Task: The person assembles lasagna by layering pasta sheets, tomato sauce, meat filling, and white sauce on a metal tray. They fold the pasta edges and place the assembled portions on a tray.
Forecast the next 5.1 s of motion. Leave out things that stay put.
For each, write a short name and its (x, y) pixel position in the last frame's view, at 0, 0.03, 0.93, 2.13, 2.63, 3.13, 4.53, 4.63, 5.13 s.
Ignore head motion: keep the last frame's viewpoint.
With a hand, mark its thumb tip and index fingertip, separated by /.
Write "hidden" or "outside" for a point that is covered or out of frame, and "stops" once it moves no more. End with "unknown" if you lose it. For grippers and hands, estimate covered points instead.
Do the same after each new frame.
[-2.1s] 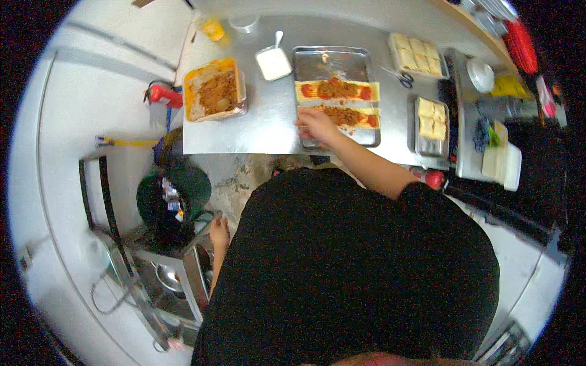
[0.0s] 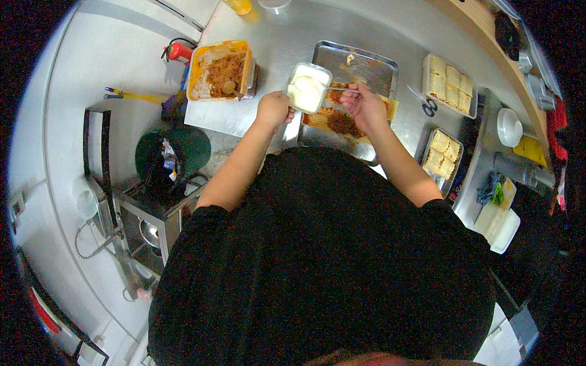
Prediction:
small square container of white sauce: (308, 88) (308, 88) (293, 91) (335, 99) (319, 93) (296, 99) (312, 92) (302, 80) (289, 48)
metal spoon coated in white sauce: (335, 89) (336, 88) (384, 100) (352, 107) (371, 109) (368, 125) (342, 95) (331, 77) (296, 24)
left hand: (287, 99)/(293, 102) (287, 99)/(293, 102) (275, 103)/(280, 106) (312, 102)/(314, 108) (298, 101)/(301, 106) (276, 106)/(281, 111) (295, 99)/(299, 103) (287, 90)/(291, 93) (288, 77)/(280, 72)
right hand: (360, 84)/(349, 86) (363, 84)/(352, 86) (400, 101)/(396, 101) (376, 104)/(364, 104) (406, 111)/(394, 110) (379, 126)/(376, 127) (373, 126)/(382, 113) (383, 140)/(393, 127) (376, 158)/(378, 160)

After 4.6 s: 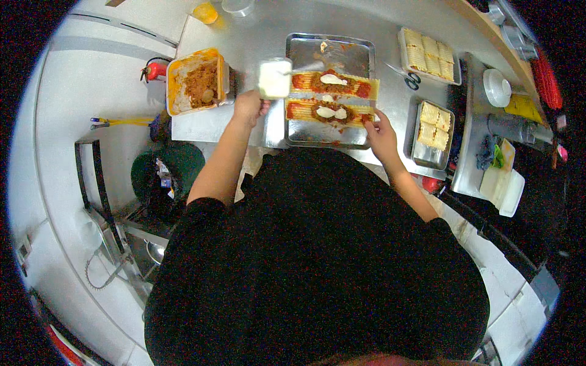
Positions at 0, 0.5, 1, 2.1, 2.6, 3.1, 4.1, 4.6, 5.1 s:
small square container of white sauce: (275, 79) (256, 52) stops
metal spoon coated in white sauce: (303, 70) (259, 24) stops
small metal spoon: hidden hidden hidden hidden hidden (162, 252) (160, 259) (159, 262) (176, 251)
left hand: (262, 91)/(267, 94) (262, 78)/(253, 75) (242, 212)/(235, 206) (260, 287)/(259, 289) (249, 290)/(251, 292) (198, 302)/(197, 302) (138, 256)/(140, 252) (137, 252)/(139, 247) (139, 244)/(136, 236)
right hand: (367, 123)/(375, 109) (364, 143)/(368, 144) (372, 138)/(376, 141) (229, 193)/(231, 187) (172, 245)/(170, 246) (152, 245)/(144, 244) (146, 245)/(147, 246) (156, 255)/(155, 253) (158, 261)/(157, 257)

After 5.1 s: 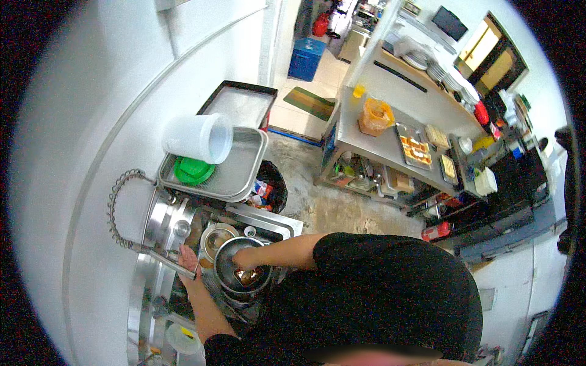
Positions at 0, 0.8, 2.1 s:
small metal spoon: (260, 271) (336, 232) (414, 226)
left hand: (184, 256)/(181, 247) (224, 304)/(215, 303) (395, 165)/(388, 159)
right hand: (244, 271)/(238, 267) (347, 243)/(342, 237) (419, 223)/(419, 224)

